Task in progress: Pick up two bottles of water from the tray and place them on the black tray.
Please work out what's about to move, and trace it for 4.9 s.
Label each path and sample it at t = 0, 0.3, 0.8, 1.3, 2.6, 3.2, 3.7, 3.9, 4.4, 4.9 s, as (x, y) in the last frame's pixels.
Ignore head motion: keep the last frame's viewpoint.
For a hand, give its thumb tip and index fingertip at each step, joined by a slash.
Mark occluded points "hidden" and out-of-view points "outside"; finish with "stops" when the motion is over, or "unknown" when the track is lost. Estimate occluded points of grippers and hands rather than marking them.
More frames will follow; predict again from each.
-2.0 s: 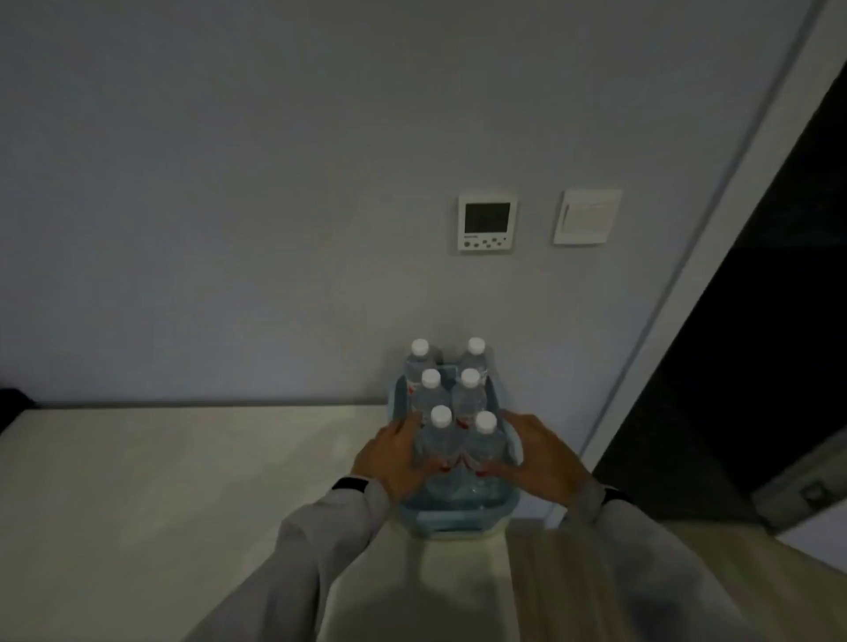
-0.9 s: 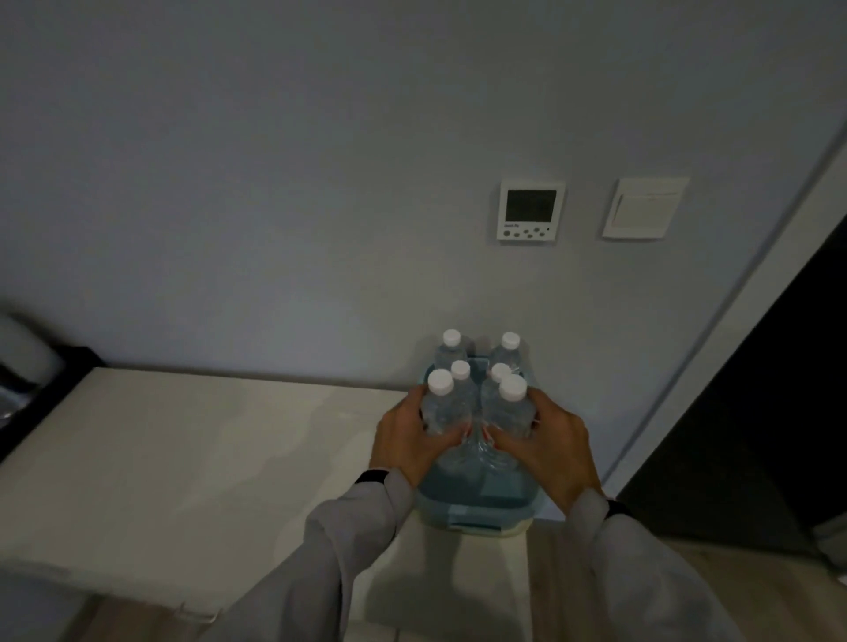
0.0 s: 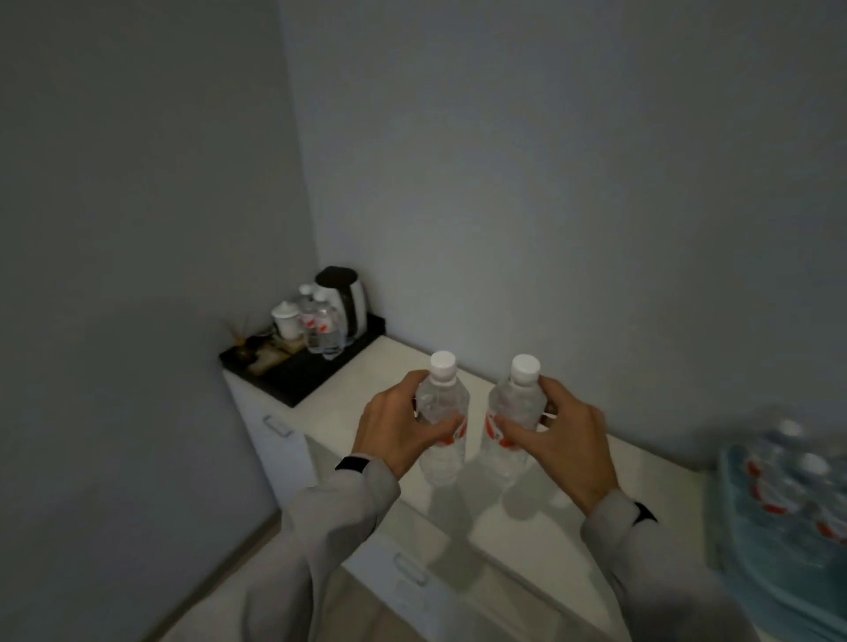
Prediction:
clear water bottle with white cap and red label: (442, 417) (328, 364) (264, 296) (235, 278) (271, 297) (277, 303) stops
clear water bottle with white cap and red label: (512, 418) (370, 355) (297, 283) (248, 269) (287, 306) (285, 305) stops
left hand: (460, 422)/(440, 377) (352, 368)/(334, 334) (282, 301)/(271, 281) (259, 290)/(258, 276) (290, 314)/(287, 300) (291, 316)/(294, 305) (289, 317)/(292, 305) (291, 320)/(296, 309) stops
right hand: (497, 425)/(516, 384) (377, 371)/(389, 340) (306, 305)/(319, 278) (271, 293)/(296, 277) (293, 321)/(318, 317) (290, 321)/(314, 315) stops

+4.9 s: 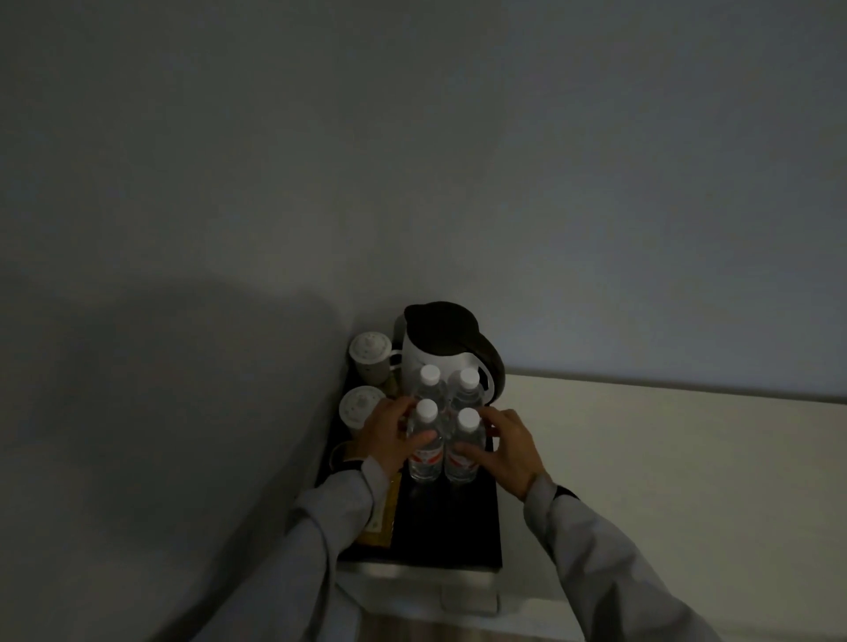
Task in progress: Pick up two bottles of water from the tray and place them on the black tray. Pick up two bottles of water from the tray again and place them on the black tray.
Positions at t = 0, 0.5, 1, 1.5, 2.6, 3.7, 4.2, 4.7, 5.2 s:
left hand: (434, 433)/(421, 405) (433, 432)/(422, 404) (435, 432)/(425, 407) (436, 432)/(426, 408) (435, 435)/(423, 403) outside outside outside outside
right hand: (456, 446)/(466, 413) (459, 430)/(469, 407) (457, 438)/(468, 410) (458, 435)/(470, 410) (458, 438)/(470, 413) outside outside outside outside

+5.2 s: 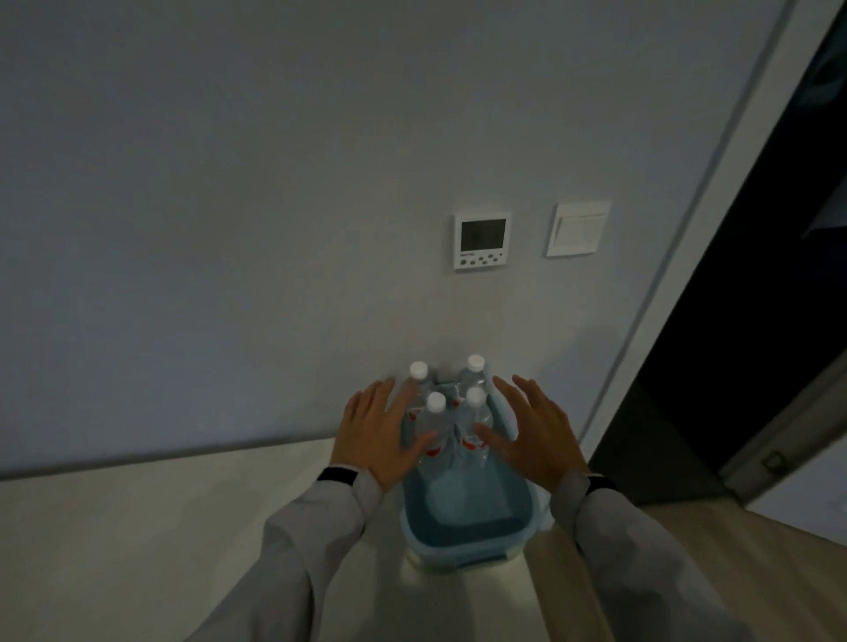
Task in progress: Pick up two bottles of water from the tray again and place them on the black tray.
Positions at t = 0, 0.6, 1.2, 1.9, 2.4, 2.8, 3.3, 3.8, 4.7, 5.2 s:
clear water bottle with white cap and red label: (434, 430) (439, 429) (434, 435) (240, 485) outside outside outside outside outside outside
clear water bottle with white cap and red label: (474, 426) (476, 425) (481, 431) (348, 449) outside outside outside outside outside outside
left hand: (433, 428)/(412, 377) (455, 432)/(427, 399) (454, 434)/(425, 407) (261, 493)/(216, 456) outside outside outside outside outside outside
right hand: (476, 424)/(498, 373) (465, 435)/(475, 395) (467, 436)/(478, 394) (320, 478)/(334, 401) outside outside outside outside outside outside

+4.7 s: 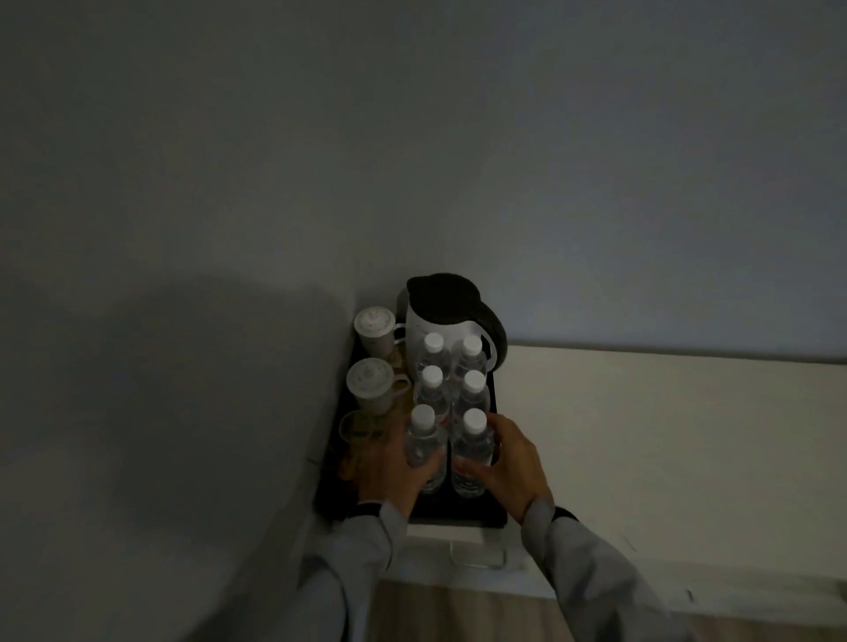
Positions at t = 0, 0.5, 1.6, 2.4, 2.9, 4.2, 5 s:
left hand: (448, 445)/(425, 422) (455, 445)/(436, 408) (441, 428)/(425, 411) (442, 428)/(432, 411) (439, 426)/(426, 415) (443, 432)/(429, 410) (442, 435)/(429, 409)
right hand: (456, 458)/(477, 416) (456, 463)/(474, 417) (464, 451)/(475, 418) (467, 443)/(476, 414) (464, 439)/(471, 412) (463, 441)/(472, 413) (463, 446)/(475, 416)

